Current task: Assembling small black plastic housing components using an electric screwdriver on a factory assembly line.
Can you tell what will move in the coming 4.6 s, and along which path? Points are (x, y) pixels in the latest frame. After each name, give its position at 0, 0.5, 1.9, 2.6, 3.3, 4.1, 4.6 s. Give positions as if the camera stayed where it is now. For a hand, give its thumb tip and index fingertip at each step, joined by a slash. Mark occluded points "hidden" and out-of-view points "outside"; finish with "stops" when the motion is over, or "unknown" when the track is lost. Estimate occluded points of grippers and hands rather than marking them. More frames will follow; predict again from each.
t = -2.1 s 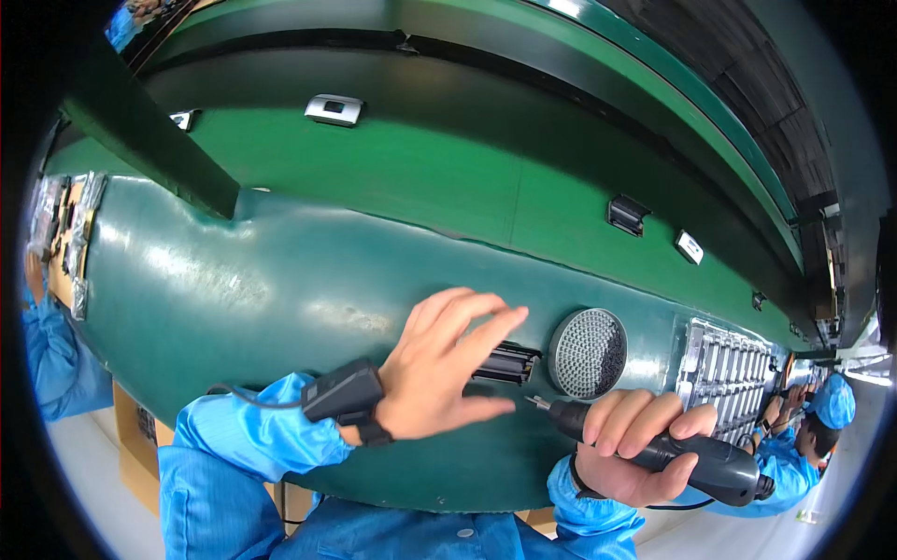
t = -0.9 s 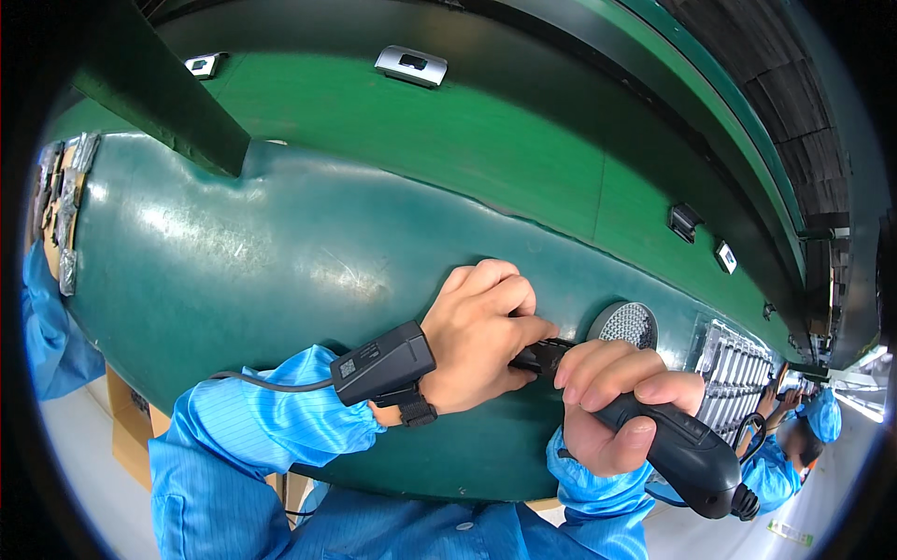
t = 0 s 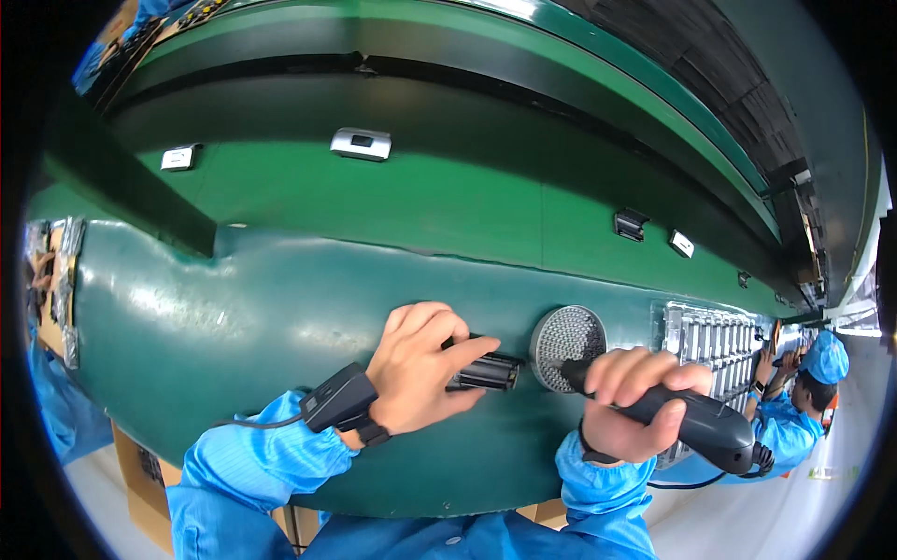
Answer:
black electric screwdriver: (670, 412) (675, 390) (661, 426) (622, 419) (666, 359) (659, 350) (631, 397)
left hand: (475, 389)/(493, 348) (473, 407)/(494, 360) (468, 407)/(496, 365) (472, 406)/(498, 364) (473, 404)/(500, 360) (476, 407)/(501, 355) (477, 417)/(474, 403)
right hand: (683, 415)/(675, 378) (686, 404)/(679, 369) (698, 443)/(684, 404) (619, 434)/(628, 390) (683, 359)/(677, 326) (694, 345)/(681, 319) (672, 399)/(643, 373)

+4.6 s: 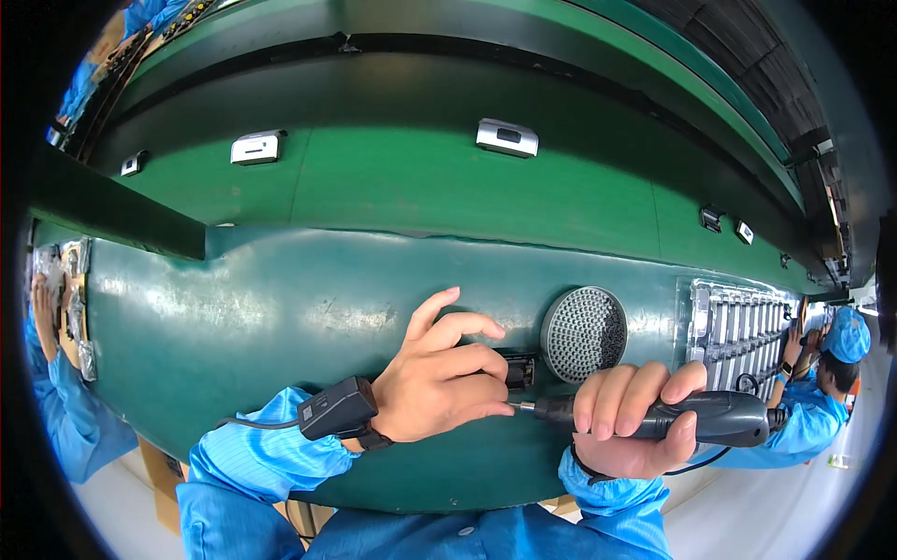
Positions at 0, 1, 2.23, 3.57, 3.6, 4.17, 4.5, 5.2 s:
black electric screwdriver: (662, 417) (643, 417) (644, 407) (598, 446) (598, 445) (584, 438) (558, 460) (487, 470)
black and silver plastic housing: (500, 368) (492, 364) (461, 380) (461, 380) (461, 380) (461, 380) (440, 383) (422, 382)
left hand: (498, 414)/(496, 402) (495, 416)/(484, 400) (469, 428)/(472, 403) (447, 439)/(443, 428) (446, 439)/(442, 428) (439, 447)/(442, 426) (416, 416)/(421, 378) (388, 430)/(405, 398)
right hand: (701, 426)/(675, 393) (676, 433)/(651, 395) (678, 416)/(649, 381) (617, 466)/(599, 423) (616, 467)/(598, 425) (605, 460)/(585, 415) (581, 493)/(568, 439) (487, 516)/(492, 447)

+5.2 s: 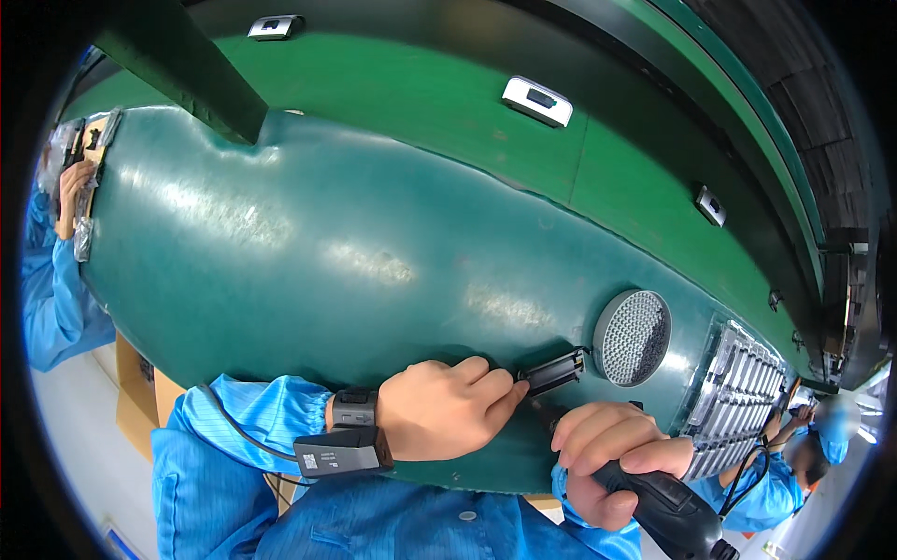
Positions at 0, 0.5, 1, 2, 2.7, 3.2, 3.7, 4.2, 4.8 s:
black electric screwdriver: (631, 479) (610, 494) (646, 498) (687, 403) (707, 428) (704, 427) (701, 422) stops
black and silver plastic housing: (548, 374) (540, 370) (543, 370) (447, 122) (551, 58) stops
left hand: (489, 410)/(518, 383) (481, 403)/(509, 382) (471, 400)/(505, 375) (420, 98)/(417, 93) (514, 336)/(521, 327) (527, 376)/(535, 350) (529, 366)/(530, 338) (522, 367)/(528, 354) (523, 359)/(532, 348)
right hand: (622, 519)/(637, 459) (570, 523)/(602, 469) (620, 527)/(642, 473) (679, 381)/(676, 359) (727, 428)/(717, 396) (738, 436)/(726, 407) (737, 434)/(725, 404) (735, 431)/(721, 399) (734, 433)/(719, 399)

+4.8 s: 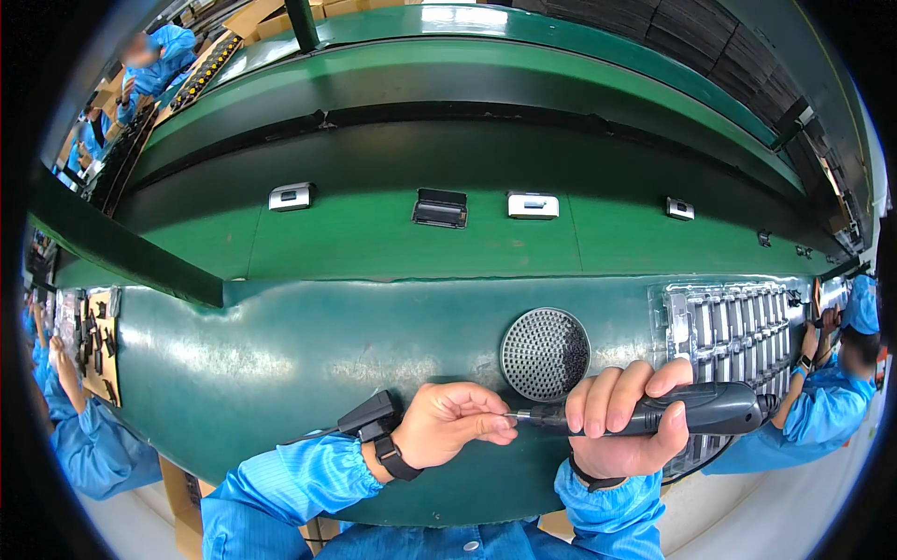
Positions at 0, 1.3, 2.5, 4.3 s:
black electric screwdriver: (645, 413) (638, 405) (700, 356) (519, 484)
black and silver plastic housing: (533, 206) (533, 206) (551, 234) (448, 407)
left hand: (499, 421)/(504, 411) (494, 419)/(500, 409) (519, 251)/(509, 207) (464, 482)/(457, 449)
right hand: (690, 410)/(661, 388) (663, 408)/(640, 377) (737, 340)/(719, 328) (543, 547)/(512, 472)

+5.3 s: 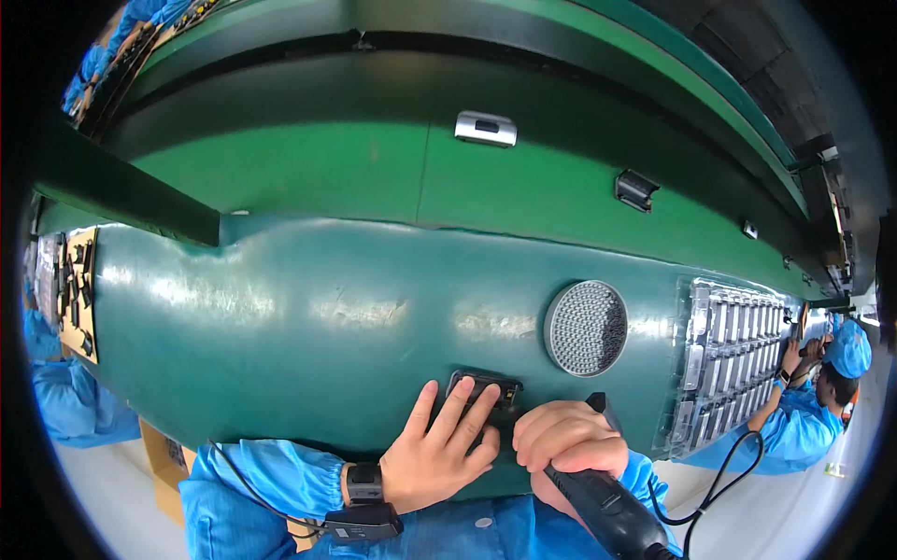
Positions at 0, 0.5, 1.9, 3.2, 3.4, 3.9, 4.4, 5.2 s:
black electric screwdriver: (589, 490) (700, 382) (681, 336) (559, 414) (554, 415) (504, 444) (547, 432) (656, 351)
black and silver plastic housing: (485, 391) (485, 392) (494, 367) (451, 371) (449, 371) (441, 370) (436, 375) (447, 371)
left hand: (484, 456)/(482, 435) (455, 410)/(473, 373) (468, 405)/(483, 356) (458, 405)/(477, 354) (457, 404)/(474, 355) (450, 406)/(467, 355) (445, 404)/(455, 355) (421, 415)/(438, 364)
right hand: (559, 497)/(558, 459) (735, 452)/(714, 346) (730, 421)/(708, 299) (633, 491)/(575, 381) (627, 495)/(570, 382) (535, 541)/(499, 405) (613, 521)/(562, 395) (719, 431)/(694, 313)

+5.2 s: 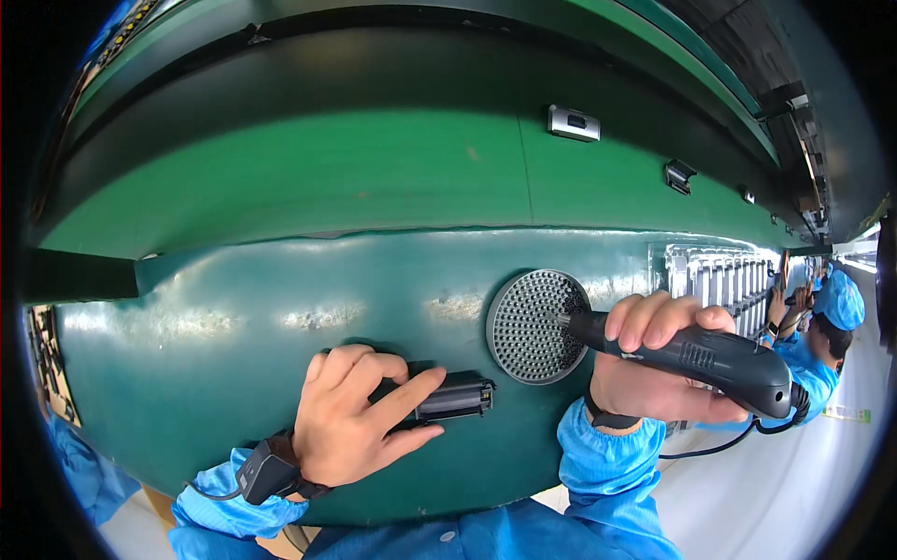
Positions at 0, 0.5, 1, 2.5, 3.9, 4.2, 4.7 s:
black electric screwdriver: (680, 350) (673, 337) (629, 482) (676, 368) (506, 436) (501, 441) (439, 517)
black and silver plastic housing: (448, 398) (443, 401) (434, 399) (430, 391) (422, 391) (418, 394) (412, 393)
left hand: (423, 434)/(434, 381) (415, 436)/(427, 383) (414, 436)/(427, 383) (412, 428)/(434, 368) (410, 428)/(415, 381) (408, 429)/(410, 384) (397, 426)/(399, 380)
right hand: (743, 430)/(723, 311) (731, 427)/(701, 298) outside/(681, 484) (733, 455)/(704, 324) (614, 508)/(499, 395) (603, 520)/(491, 402) (392, 513)/(404, 471)

